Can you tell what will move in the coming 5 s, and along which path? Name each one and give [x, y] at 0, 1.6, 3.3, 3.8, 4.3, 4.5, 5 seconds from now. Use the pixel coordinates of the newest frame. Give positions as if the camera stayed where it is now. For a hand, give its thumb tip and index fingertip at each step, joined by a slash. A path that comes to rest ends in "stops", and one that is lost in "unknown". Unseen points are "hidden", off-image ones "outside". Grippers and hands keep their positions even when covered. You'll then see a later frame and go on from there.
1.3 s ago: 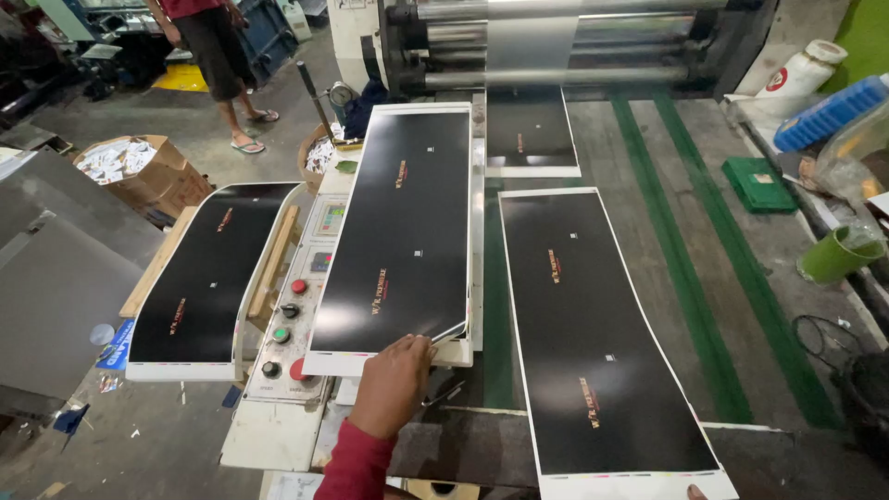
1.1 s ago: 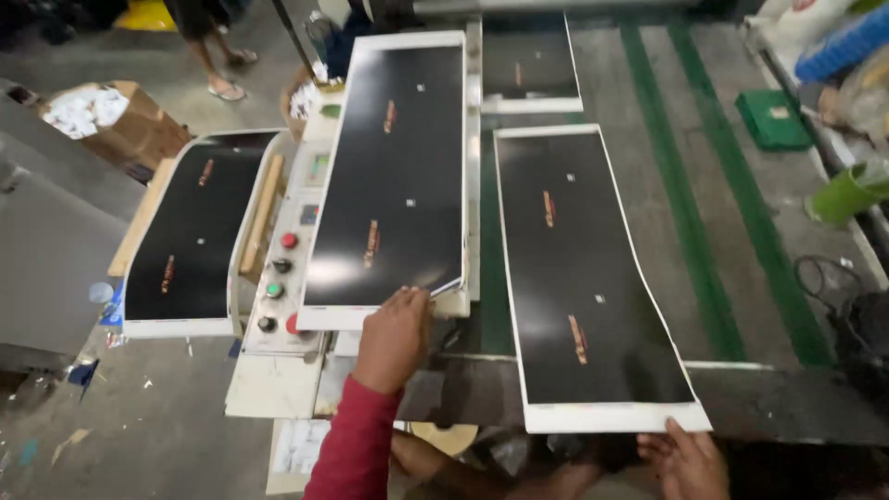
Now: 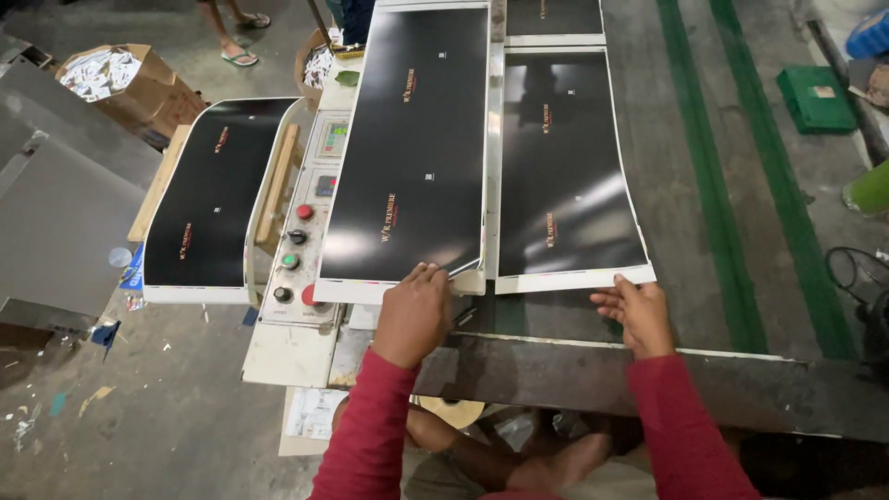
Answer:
black printed sheet with white border: [564, 164] [491, 50] stops
black printed sheet with white border: [414, 139] [508, 194] hidden hidden [562, 251] [560, 229] [560, 171]
black printed sheet with white border: hidden [362, 150] [400, 124] [400, 132] [406, 166] [412, 164] [412, 147]
left hand: [445, 284]/[440, 283] [520, 324]/[512, 306] [421, 255]/[417, 240] [436, 262]/[433, 261] [442, 297]/[440, 288] [438, 295]/[437, 283] [435, 284]/[434, 275]
right hand: [621, 277]/[613, 279] [602, 353]/[597, 340] unknown

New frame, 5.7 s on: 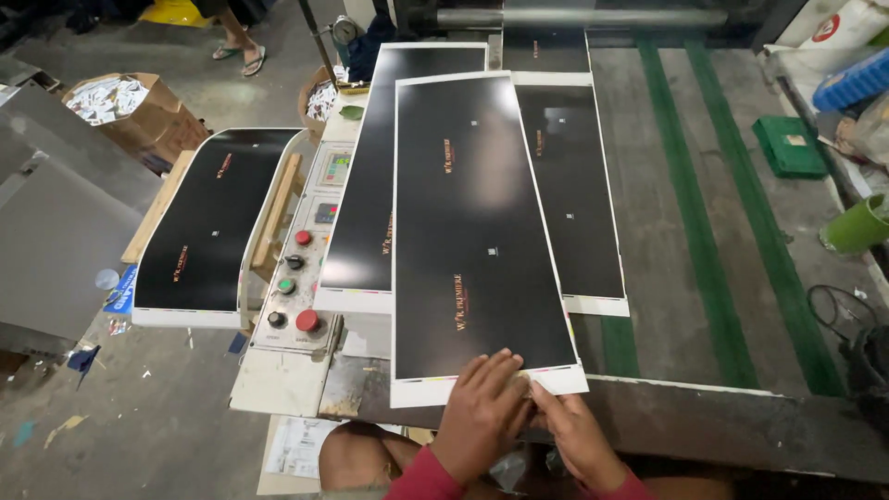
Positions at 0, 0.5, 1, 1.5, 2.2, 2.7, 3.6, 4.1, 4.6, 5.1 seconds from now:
black printed sheet with white border: [472, 222] [521, 237] [579, 261] [607, 295] [604, 301] [606, 296] [578, 270] [573, 241] [553, 80] [553, 80]
black printed sheet with white border: [368, 187] [368, 187] [368, 187] [368, 187] [415, 168] [415, 168] [428, 162] stops
left hand: [522, 398]/[522, 376] [488, 351]/[486, 317] [441, 313]/[428, 279] [443, 316]/[427, 276] [433, 298]/[418, 300] [437, 309]/[419, 302] [434, 304]/[429, 300] [432, 303]/[429, 301] [430, 304]/[426, 303] [432, 297]/[427, 301]
right hand: [538, 387]/[526, 376] [629, 392]/[620, 387] [698, 431]/[692, 419] [707, 459]/[703, 444] [696, 463]/[689, 456] [694, 459]/[687, 454] [635, 461]/[630, 454] [614, 385]/[606, 386] [605, 363]/[596, 361] [602, 429]/[589, 416]

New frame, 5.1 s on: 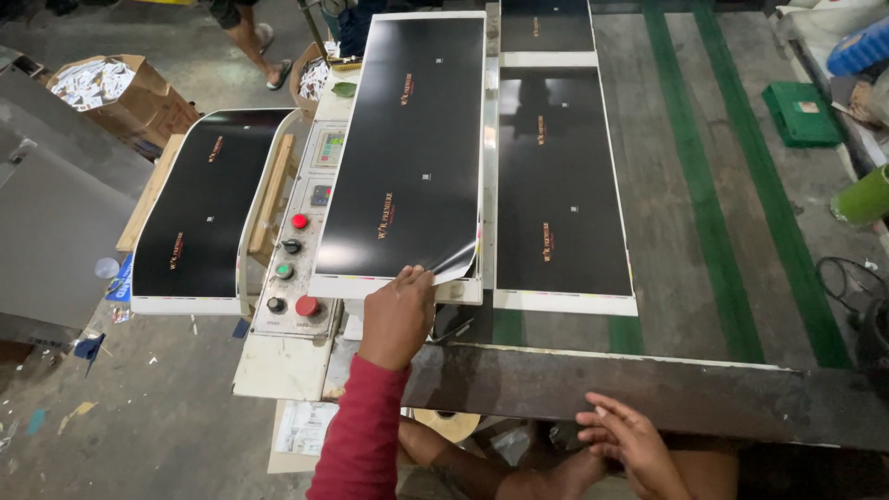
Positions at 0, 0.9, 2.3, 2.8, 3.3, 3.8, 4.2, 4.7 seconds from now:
black printed sheet with white border: [411, 146] [405, 157] [599, 239] [615, 281] [609, 278] [601, 270] [596, 259] [561, 217]
black printed sheet with white border: hidden hidden [411, 147] [411, 147] [413, 156] [429, 183] [429, 185] [422, 179]
left hand: [427, 283]/[423, 287] [417, 286]/[418, 270] [461, 326]/[436, 269] [441, 304]/[432, 278] [422, 270]/[422, 258] [445, 320]/[441, 308] stops
right hand: [602, 411]/[590, 398] [560, 399]/[547, 385] [728, 409]/[729, 392] [724, 448]/[723, 437] [709, 439]/[710, 420] [675, 431]/[667, 423] [664, 423]/[657, 417] [612, 353]/[606, 353]

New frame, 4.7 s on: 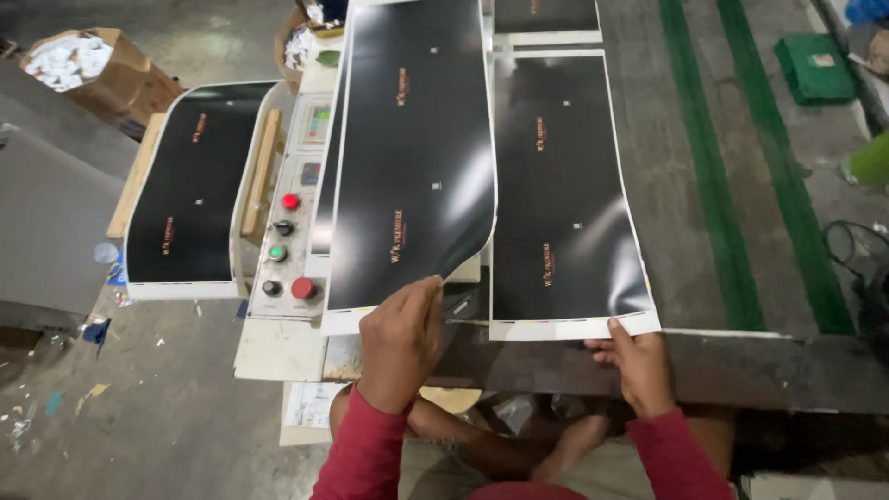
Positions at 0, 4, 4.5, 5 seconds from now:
black printed sheet with white border: [561, 187] [539, 52] stops
black printed sheet with white border: [414, 153] [588, 257] [583, 260] [556, 226]
right hand: [615, 324]/[608, 323] [676, 418]/[674, 399] [661, 417]/[654, 408] [623, 366]/[613, 366]

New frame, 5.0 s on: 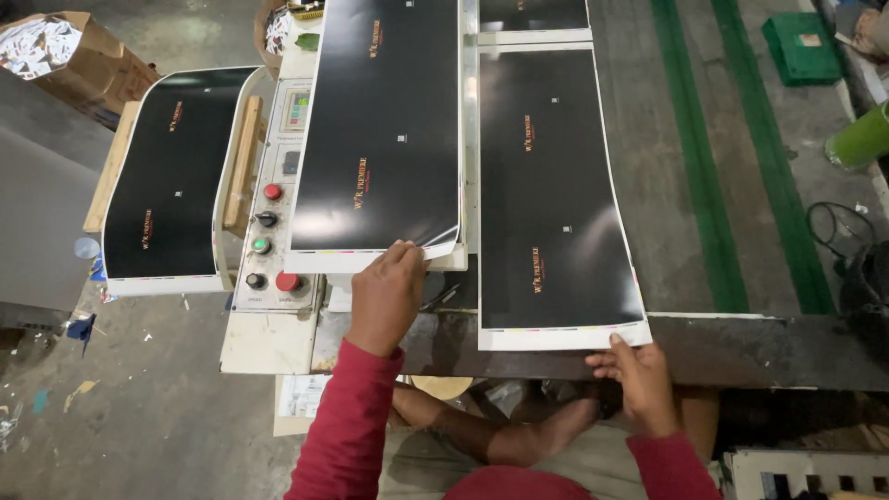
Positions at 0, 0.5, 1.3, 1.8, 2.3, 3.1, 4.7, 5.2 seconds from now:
black printed sheet with white border: [547, 192] outside stops
black printed sheet with white border: [385, 108] [376, 105] [457, 189] [537, 221] [576, 237] [566, 231] hidden hidden
black printed sheet with white border: hidden hidden [240, 139] [240, 139] [314, 99] hidden [111, 287] [37, 314]
left hand: [420, 259]/[417, 257] [416, 254]/[413, 252] [556, 338]/[539, 333] [424, 252]/[404, 202] [406, 233]/[407, 221] [440, 286]/[439, 273] [429, 248]/[426, 219] [434, 265]/[424, 226]
right hand: [615, 337]/[605, 337] [616, 324]/[608, 316] [583, 333]/[576, 314] unknown

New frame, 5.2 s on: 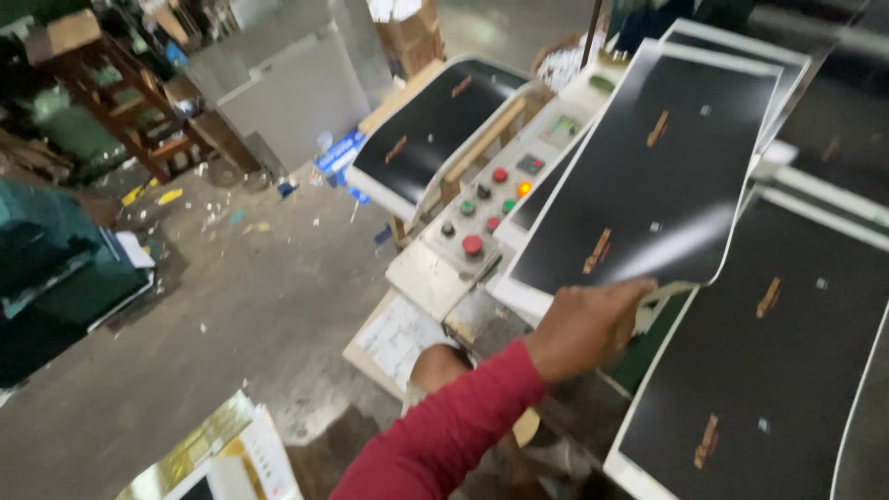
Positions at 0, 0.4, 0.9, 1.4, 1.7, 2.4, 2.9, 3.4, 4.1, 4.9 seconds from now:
black printed sheet with white border: hidden hidden [844, 331] outside stops
black printed sheet with white border: [656, 181] [847, 148] outside hidden [729, 248] [772, 322] [765, 400] [771, 400] [780, 397] [768, 390]
black printed sheet with white border: [539, 199] [539, 199] [539, 199] [539, 199] [539, 199] [539, 199] [539, 199] [666, 153] [688, 123] [667, 195]
left hand: [630, 317]/[652, 280] [611, 299]/[633, 272] [615, 315]/[637, 291] [621, 332]/[642, 313] [657, 423]/[667, 410] [601, 295]/[619, 256] [594, 302]/[607, 271] [620, 221]/[607, 220] [638, 188]/[635, 185] [608, 323]/[617, 314]

